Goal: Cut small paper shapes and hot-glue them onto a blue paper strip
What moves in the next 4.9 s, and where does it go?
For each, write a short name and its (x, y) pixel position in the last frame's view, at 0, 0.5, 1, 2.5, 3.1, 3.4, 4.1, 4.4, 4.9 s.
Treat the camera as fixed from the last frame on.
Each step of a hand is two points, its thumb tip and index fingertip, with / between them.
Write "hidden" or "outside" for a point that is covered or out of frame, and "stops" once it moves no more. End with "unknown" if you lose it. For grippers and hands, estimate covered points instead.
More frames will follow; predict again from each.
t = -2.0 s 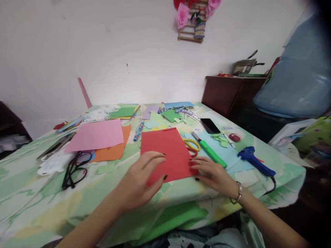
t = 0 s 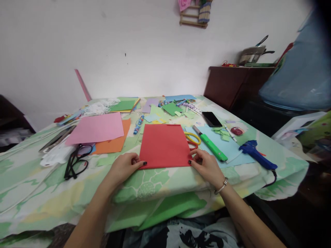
left hand: (145, 162)/(138, 167) (144, 163)/(138, 169) (144, 166)/(135, 174) (137, 169)/(149, 160) (154, 177)/(157, 177) (180, 198)/(175, 169) (178, 193)/(172, 171) (156, 169)/(154, 158) (149, 168)/(145, 173)
right hand: (192, 161)/(189, 157) (193, 161)/(191, 156) (193, 160)/(193, 157) (192, 160)/(193, 159) (192, 159)/(190, 158) (193, 159)/(188, 160) (182, 182)/(170, 170) (189, 166)/(183, 155) (188, 161)/(188, 158)

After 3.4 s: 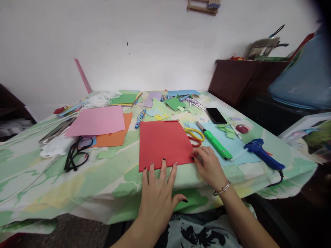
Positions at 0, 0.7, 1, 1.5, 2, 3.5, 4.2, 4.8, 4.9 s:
left hand: (181, 195)/(177, 165) (180, 190)/(175, 167) (158, 165)/(156, 153) (151, 163)/(147, 168) (149, 163)/(144, 166) (124, 180)/(148, 173) (159, 180)/(163, 169) (165, 193)/(164, 171) (166, 196)/(167, 169)
right hand: (196, 156)/(191, 157) (184, 178)/(172, 166) (192, 162)/(186, 151) (191, 158)/(191, 155) (191, 157)/(196, 154) (194, 176)/(190, 162) (172, 189)/(164, 168) (180, 188)/(172, 168) (183, 187)/(175, 167)

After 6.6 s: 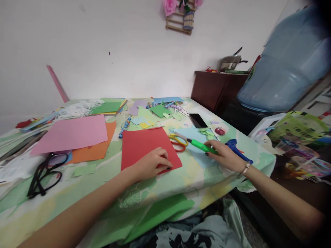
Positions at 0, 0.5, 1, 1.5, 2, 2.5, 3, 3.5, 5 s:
green utility knife: (199, 145) (204, 151) (202, 157) (207, 157) (203, 159) (205, 161) (206, 162) (206, 163) (207, 166)
left hand: (169, 167)/(173, 169) (167, 166)/(171, 161) (167, 164)/(166, 162) (165, 163)/(176, 164) (164, 161)/(176, 163) (165, 161)/(176, 163) (165, 161)/(175, 164) (164, 161)/(175, 163) (165, 164)/(175, 163)
right hand: (207, 153)/(204, 147) (216, 155)/(208, 148) (210, 157)/(206, 154) (213, 162)/(206, 156) (210, 158)/(199, 154) (213, 159)/(204, 156) (215, 160)/(205, 157) (215, 162)/(205, 158) (217, 165)/(205, 162)

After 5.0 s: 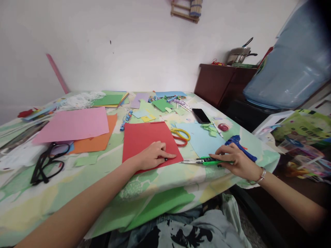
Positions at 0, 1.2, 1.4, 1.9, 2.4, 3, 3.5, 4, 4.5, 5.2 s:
green utility knife: (209, 161) (208, 163) (215, 159) (208, 159) (205, 163) (205, 164) (204, 164) (203, 164) (202, 164) (198, 165)
left hand: (167, 158)/(177, 157) (166, 155)/(177, 156) (170, 161)/(175, 151) (167, 159)/(167, 159) (160, 158)/(170, 162) (159, 159)/(167, 162) (161, 160)/(168, 161) stops
right hand: (219, 161)/(208, 157) (219, 163)/(208, 159) (225, 160)/(215, 155) (215, 161)/(206, 156) (215, 164)/(203, 158) (217, 164)/(204, 159) (214, 164)/(203, 159) (214, 163)/(203, 159) (213, 164)/(201, 159) (209, 165)/(197, 161)

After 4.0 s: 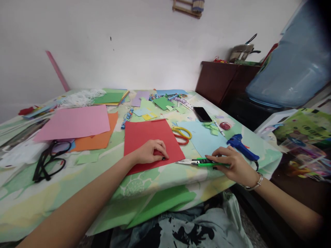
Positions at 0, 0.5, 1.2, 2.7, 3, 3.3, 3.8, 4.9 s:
green utility knife: (205, 163) (203, 163) (200, 164) (203, 167) (215, 161) (220, 158) (221, 153) (198, 150)
left hand: (165, 158)/(169, 160) (164, 158)/(168, 160) (164, 158)/(168, 160) (168, 160)/(172, 154) (167, 164)/(170, 159) (165, 166)/(164, 157) (180, 148)/(177, 149) (165, 159)/(173, 159)
right hand: (216, 162)/(204, 158) (215, 162)/(203, 158) (211, 163)/(199, 159) (215, 168)/(203, 161) (222, 165)/(214, 157) (228, 164)/(222, 154) (229, 158)/(223, 149) (207, 149)/(198, 146)

